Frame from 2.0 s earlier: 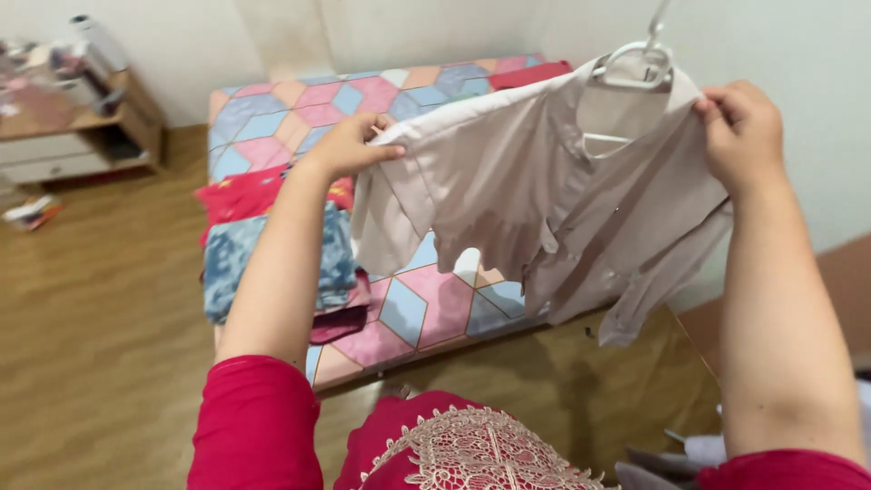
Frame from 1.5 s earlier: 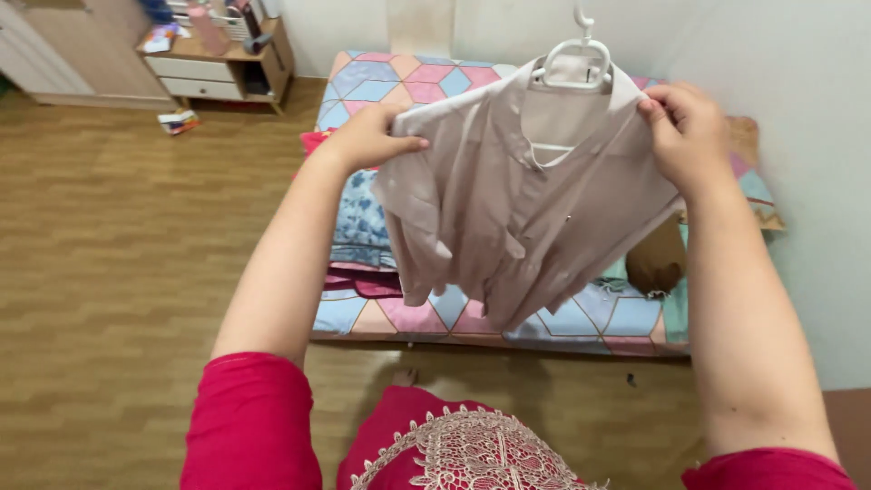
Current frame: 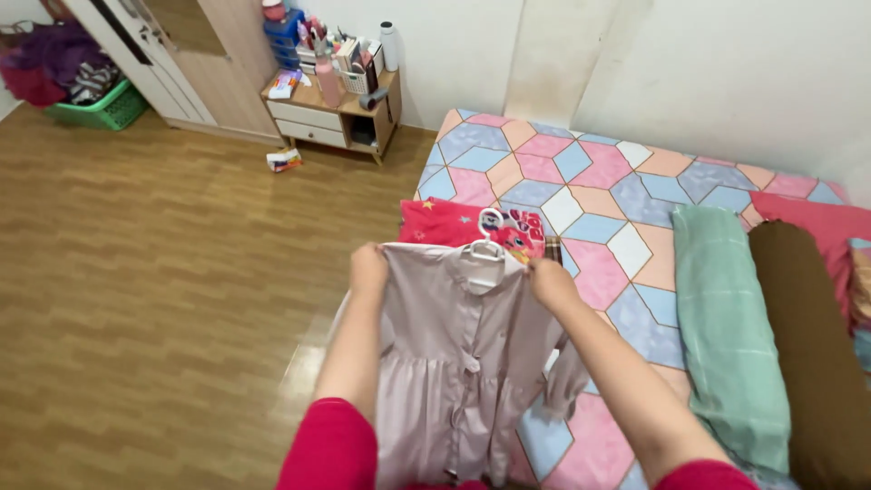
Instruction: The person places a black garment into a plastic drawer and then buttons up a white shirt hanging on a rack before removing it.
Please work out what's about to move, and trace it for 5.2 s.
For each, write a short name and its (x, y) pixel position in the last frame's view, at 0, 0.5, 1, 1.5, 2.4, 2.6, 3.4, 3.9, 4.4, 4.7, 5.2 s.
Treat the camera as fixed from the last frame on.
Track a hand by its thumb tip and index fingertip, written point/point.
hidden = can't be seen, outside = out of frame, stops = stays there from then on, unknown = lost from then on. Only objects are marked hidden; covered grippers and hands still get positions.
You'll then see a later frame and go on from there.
beige blouse on white hanger: (456, 354) (454, 340) (470, 313) stops
left hand: (380, 247)/(382, 250) (422, 239)/(407, 224) (578, 259)/(587, 241) outside unknown
right hand: (527, 272)/(526, 270) (531, 253)/(538, 226) (669, 319)/(725, 300) outside unknown

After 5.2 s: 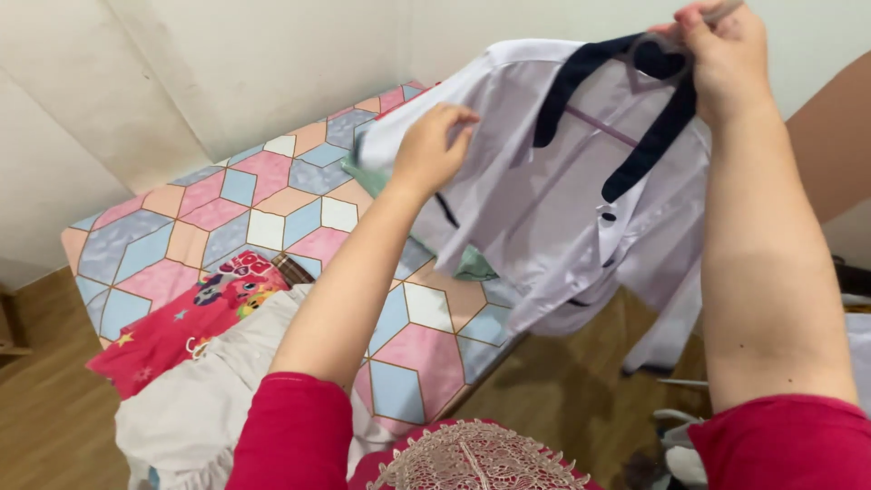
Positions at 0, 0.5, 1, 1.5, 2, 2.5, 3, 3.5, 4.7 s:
white navy-collared shirt on hanger: (572, 191) (580, 181) (581, 171) (602, 212) (634, 343) outside outside outside outside
left hand: (466, 132)/(476, 120) (532, 156)/(494, 129) (481, 95)/(479, 75) (582, 97)/(598, 67) (661, 220)/(636, 215) outside outside outside outside
right hand: (681, 5)/(690, 8) outside outside outside outside outside outside outside outside

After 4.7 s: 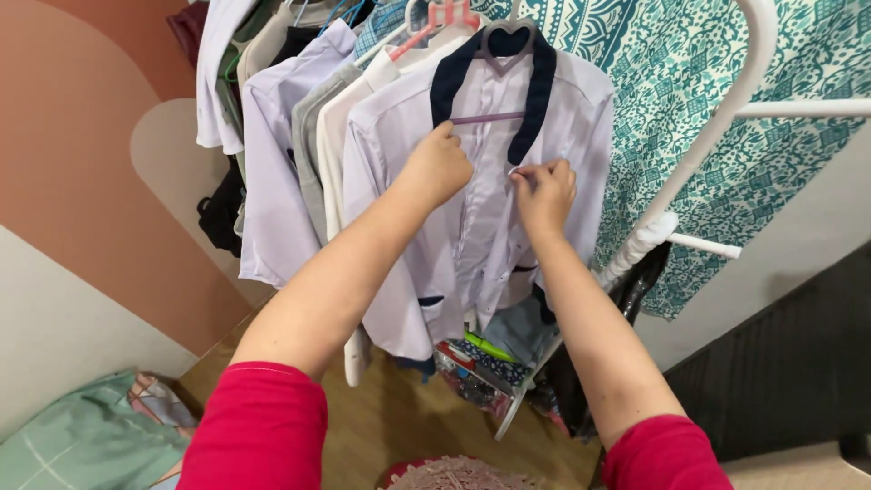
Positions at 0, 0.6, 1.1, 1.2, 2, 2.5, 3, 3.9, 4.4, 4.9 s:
white navy-collared shirt on hanger: (476, 197) (479, 197) (467, 205) (473, 207) (499, 228) (510, 225) (493, 221) (484, 220) (482, 219) (476, 221)
left hand: (445, 162)/(454, 171) (464, 160)/(464, 166) (423, 149)/(422, 157) (429, 155)/(431, 165) (490, 199)/(490, 209) (535, 192)/(520, 196) (489, 187)/(490, 194) (503, 179)/(500, 177) (507, 183)/(502, 177) (498, 186)/(494, 185)
right hand: (514, 177)/(521, 176) (492, 177)/(494, 170) (492, 182)/(490, 177) (493, 180)/(490, 176) (500, 183)/(498, 182) (514, 179)/(508, 179) (510, 178)/(505, 178) (513, 180)/(515, 167) (519, 178)/(518, 171) (504, 181)/(501, 174)

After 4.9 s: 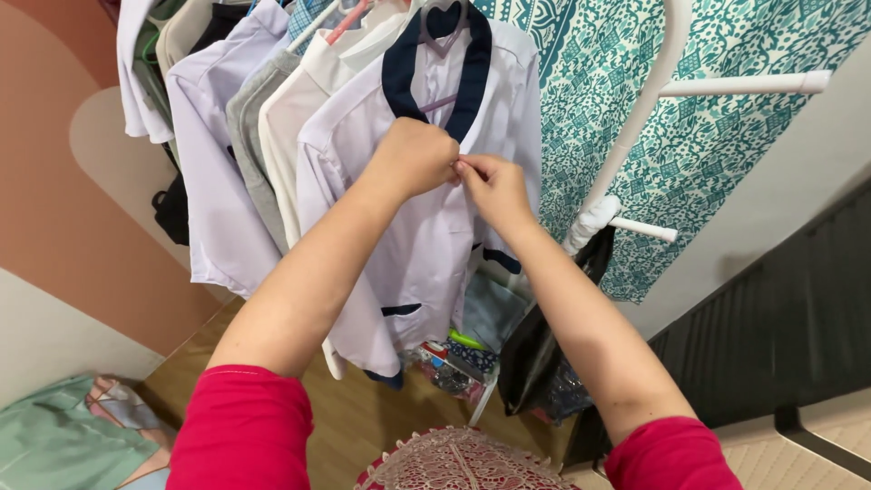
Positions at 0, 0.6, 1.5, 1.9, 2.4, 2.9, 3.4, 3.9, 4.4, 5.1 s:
left hand: (449, 169)/(445, 168) (444, 166)/(440, 168) (443, 176)/(409, 159) (435, 181)/(402, 173) (423, 194)/(395, 180) (432, 184)/(381, 174) (430, 176)/(384, 172) (430, 171)/(399, 161) (454, 187)/(446, 178) (450, 171)/(412, 165)
right hand: (455, 164)/(452, 157) (502, 146)/(497, 151) (447, 154)/(450, 152) (442, 162)/(442, 161) (443, 168)/(443, 169) (434, 172)/(433, 172) (435, 180)/(428, 172) (441, 162)/(437, 167) (441, 164)/(436, 171) (443, 174)/(431, 176)

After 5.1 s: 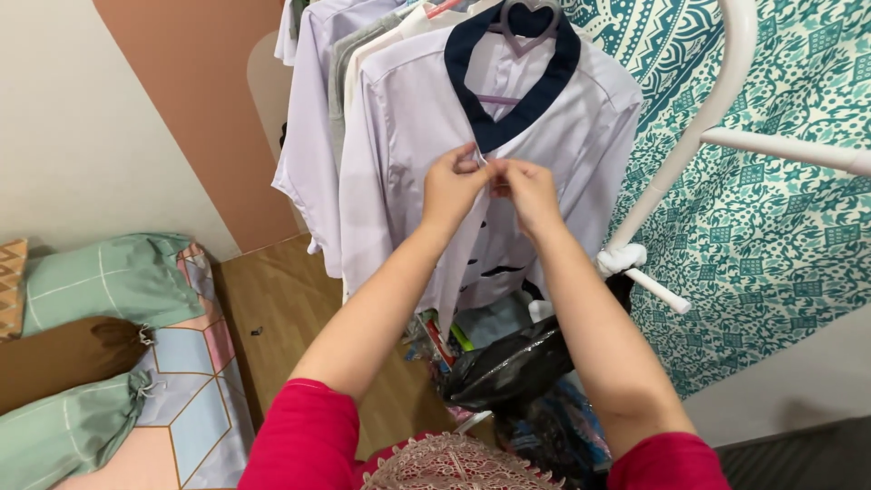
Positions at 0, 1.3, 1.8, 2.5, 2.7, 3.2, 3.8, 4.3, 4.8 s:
white navy-collared shirt on hanger: (483, 188) (482, 188) (482, 190) (483, 196) (483, 194) (472, 193) (461, 197) (457, 185) (471, 189)
left hand: (500, 161)/(474, 147) (482, 162)/(471, 153) (494, 173)/(479, 148) (498, 176)/(491, 156) (497, 181)/(487, 163) (485, 176)/(481, 162) (481, 172)/(483, 174) (474, 165)/(483, 172) (479, 209)/(477, 198)
right hand: (499, 166)/(487, 164) (498, 167)/(498, 170) (493, 169)/(495, 171) (499, 161)/(493, 172) (497, 160)/(491, 171) (493, 162)/(490, 185) (493, 165)/(489, 179) (469, 194)/(479, 186) (480, 215)/(487, 211)

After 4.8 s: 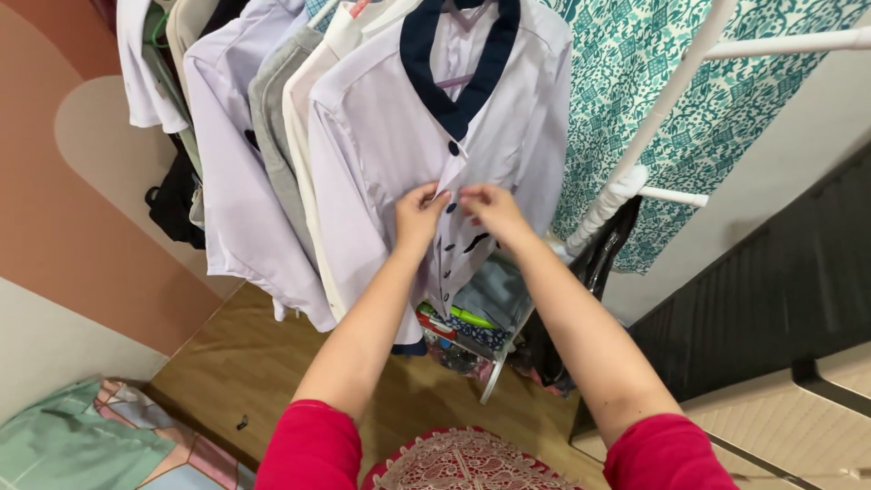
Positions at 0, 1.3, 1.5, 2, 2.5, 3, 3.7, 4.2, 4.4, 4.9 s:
white navy-collared shirt on hanger: (435, 177) (441, 177) (436, 180) (448, 189) (447, 187) (444, 182) (453, 172) (449, 172) (450, 173) (436, 175)
left hand: (451, 193)/(442, 183) (462, 208)/(455, 203) (452, 221)/(446, 203) (457, 230)/(432, 214) (454, 231)/(432, 217) (454, 229)/(441, 212) (465, 221)/(440, 206) (454, 206)/(437, 201) (450, 204)/(442, 204) (436, 202)/(427, 203)
right hand: (461, 199)/(462, 191) (474, 203)/(474, 212) (464, 207)/(463, 217) (454, 219)/(455, 226) (436, 226)/(446, 240) (437, 202)/(439, 222) (443, 198)/(462, 213) (462, 209)/(447, 215) (452, 203)/(449, 215) (446, 196)/(449, 210)

